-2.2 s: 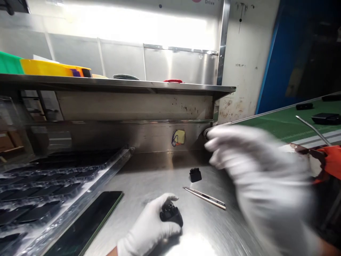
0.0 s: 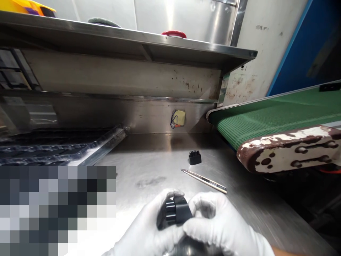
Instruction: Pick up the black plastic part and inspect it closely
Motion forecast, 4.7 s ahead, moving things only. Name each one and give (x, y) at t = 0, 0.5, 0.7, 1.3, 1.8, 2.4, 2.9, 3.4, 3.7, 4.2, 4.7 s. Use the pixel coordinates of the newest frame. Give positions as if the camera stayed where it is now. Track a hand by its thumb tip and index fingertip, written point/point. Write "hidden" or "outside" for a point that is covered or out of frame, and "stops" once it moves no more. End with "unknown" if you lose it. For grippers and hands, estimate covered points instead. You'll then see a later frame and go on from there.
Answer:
black plastic connector housing: (177, 210) (179, 209) (180, 204) (178, 208) (178, 210) (181, 212) (180, 214) (180, 202) (179, 207) (182, 215) (187, 217)
left hand: (195, 223)/(186, 206) (194, 225)/(186, 204) (197, 224)/(179, 188) (188, 226)/(175, 187) (188, 227)/(178, 189) (193, 227)/(182, 207) (186, 230)/(175, 191) (191, 221)/(182, 192) (189, 217)/(180, 201) (184, 232)/(182, 201) unknown
right hand: (182, 229)/(196, 225) (184, 230)/(194, 223) (184, 228)/(195, 227) (187, 237)/(190, 232) (192, 241)/(186, 238) (184, 236)/(191, 234) (190, 212)/(197, 232) (183, 216)/(188, 225) (181, 224)/(182, 220) (181, 225)/(186, 233) (184, 228)/(174, 225)

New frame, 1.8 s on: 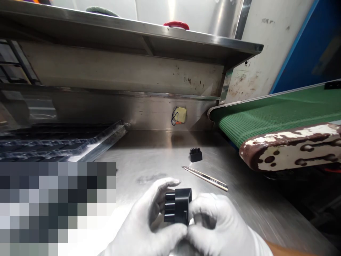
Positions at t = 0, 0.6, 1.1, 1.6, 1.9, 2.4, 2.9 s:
black plastic connector housing: (178, 206) (180, 207) (179, 209) (180, 198) (178, 203) (181, 212) (187, 213)
left hand: (189, 222)/(179, 185) (194, 223)/(183, 202) (186, 225)/(175, 187) (191, 217)/(183, 188) (189, 213)/(180, 197) (185, 228)/(183, 197) unknown
right hand: (192, 236)/(186, 234) (185, 232)/(191, 230) (191, 208)/(198, 228) (184, 212)/(189, 221) (182, 220)/(183, 216) (181, 220)/(187, 228) (184, 224)/(175, 220)

